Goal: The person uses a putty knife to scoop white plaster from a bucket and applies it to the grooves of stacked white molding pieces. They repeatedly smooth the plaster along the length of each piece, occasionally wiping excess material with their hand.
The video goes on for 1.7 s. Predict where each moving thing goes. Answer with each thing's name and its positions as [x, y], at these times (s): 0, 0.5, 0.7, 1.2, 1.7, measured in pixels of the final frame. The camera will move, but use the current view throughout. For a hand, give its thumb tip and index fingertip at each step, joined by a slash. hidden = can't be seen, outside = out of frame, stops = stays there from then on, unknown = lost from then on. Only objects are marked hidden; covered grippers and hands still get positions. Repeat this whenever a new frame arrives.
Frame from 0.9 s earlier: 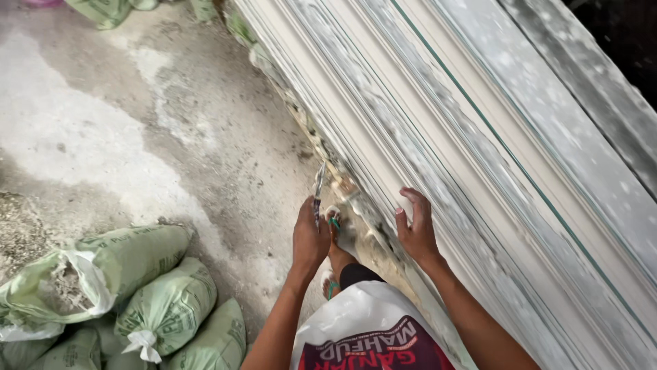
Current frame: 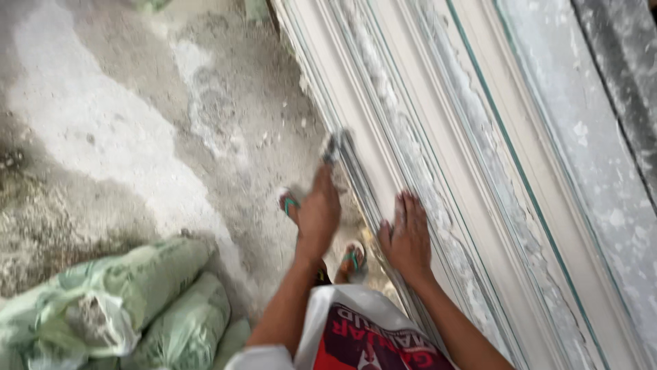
metal putty knife: [333, 150] [306, 79] [286, 29] [272, 5] [231, 75]
left hand: [329, 189]/[325, 169] [307, 127]/[305, 97] [291, 77]/[286, 47] [272, 46]/[269, 24] [237, 84]/[238, 62]
right hand: [383, 223]/[397, 196] [338, 107]/[348, 84] [337, 104]/[347, 72] stops

